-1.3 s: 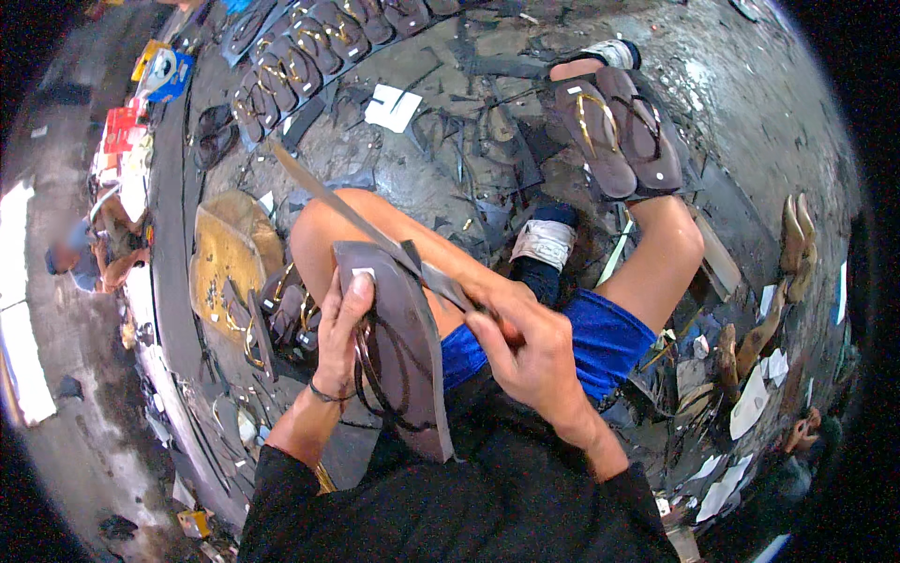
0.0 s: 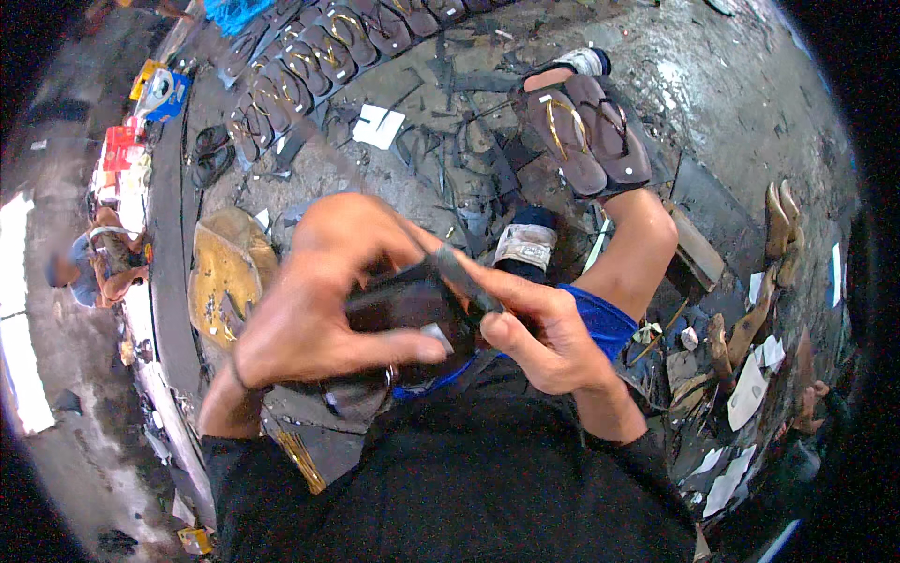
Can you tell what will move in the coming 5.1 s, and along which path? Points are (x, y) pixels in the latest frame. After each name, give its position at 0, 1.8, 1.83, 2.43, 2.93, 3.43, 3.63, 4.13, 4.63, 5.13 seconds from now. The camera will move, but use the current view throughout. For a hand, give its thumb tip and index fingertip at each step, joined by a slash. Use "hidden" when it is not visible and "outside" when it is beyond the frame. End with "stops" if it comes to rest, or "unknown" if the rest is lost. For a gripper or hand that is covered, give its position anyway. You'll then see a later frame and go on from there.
long-bladed knife: (415, 239) (390, 263) (387, 262) (381, 241) (404, 139) (425, 295) (435, 323) (406, 296) (422, 240) (457, 200)
brown flip-flop with dark straps: (394, 324) (397, 278) (397, 277) (383, 277) (392, 304) (356, 326) (362, 337) (374, 341) (360, 295) (419, 228)
left hand: (425, 318)/(398, 251) (386, 304)/(413, 288) (387, 306)/(414, 290) (369, 302)/(401, 294) (403, 344)/(405, 325) (342, 269)/(359, 258) (338, 287)/(359, 276) (371, 306)/(383, 288) (404, 312)/(387, 258) (407, 211)/(441, 199)
right hand: (478, 317)/(461, 251) (449, 311)/(457, 291) (444, 308)/(450, 287) (443, 287)/(443, 259) (420, 177)/(424, 186) (498, 347)/(501, 319) (499, 366)/(504, 337) (515, 334)/(515, 296) (455, 267)/(420, 204) (519, 301)/(548, 251)

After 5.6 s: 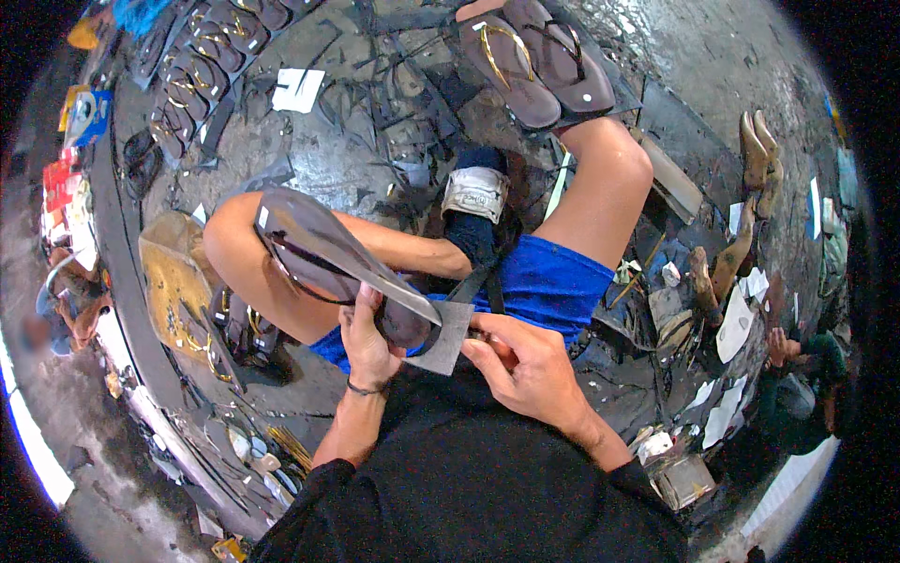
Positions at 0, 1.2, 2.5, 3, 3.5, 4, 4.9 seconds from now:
long-bladed knife: (380, 283) hidden (528, 145) (516, 126) (510, 116) hidden hidden
brown flip-flop with dark straps: (337, 267) (205, 310) stops
brown flip-flop with gold straps: (508, 69) (497, 59) (474, 40) (477, 37) (484, 45) (491, 54) (484, 50)
brown flip-flop with dark straps: (562, 56) (562, 56) (537, 51) (537, 52) (539, 57) (544, 63) (543, 71)
left hand: (351, 283)/(383, 276) (509, 78)/(505, 91) (480, 37)/(482, 57) (479, 45)/(488, 59) (489, 56)/(493, 70) (500, 68)/(509, 80) (488, 58)/(495, 72)
right hand: (468, 346)/(476, 321) (676, 238)/(689, 233) (519, 218)/(529, 210) (514, 176)/(529, 180) (506, 139)/(516, 150) (498, 128)/(504, 146) (525, 48)/(523, 44)

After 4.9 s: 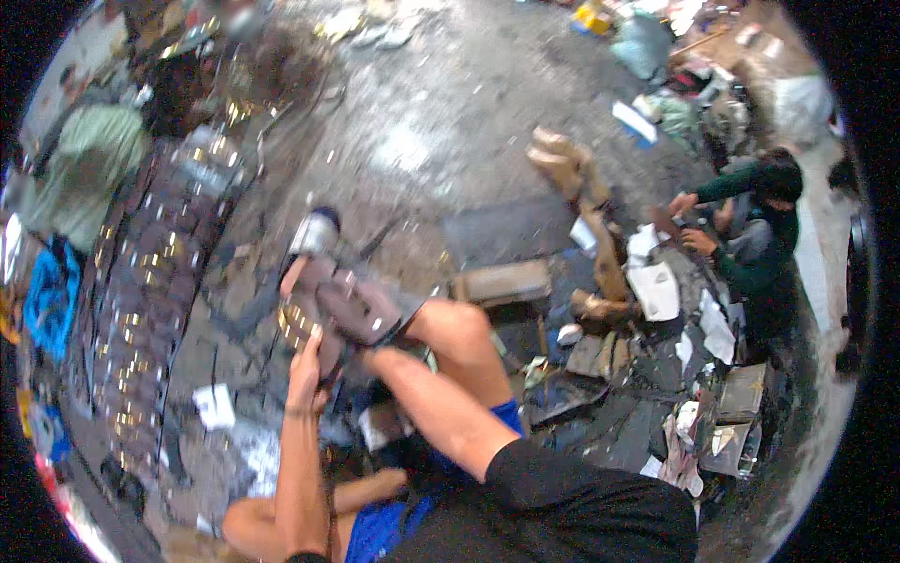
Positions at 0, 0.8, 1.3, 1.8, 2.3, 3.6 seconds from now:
long-bladed knife: hidden (352, 466) (353, 525) (279, 434) (366, 414) (339, 520)
brown flip-flop with gold straps: (309, 331) (290, 517) (302, 517) (332, 509) (318, 548) outside
brown flip-flop with dark straps: (359, 304) (313, 364) stops
left hand: (317, 328)/(329, 330) (307, 525)/(324, 518) (312, 534)/(339, 520) (361, 534)/(377, 523) (233, 542)/(243, 521) outside/(254, 543)
right hand: (333, 307)/(331, 300) (423, 485)/(409, 471) (416, 525)/(401, 511) (290, 436)/(289, 428) (400, 453)/(395, 427) (421, 514)/(406, 497)

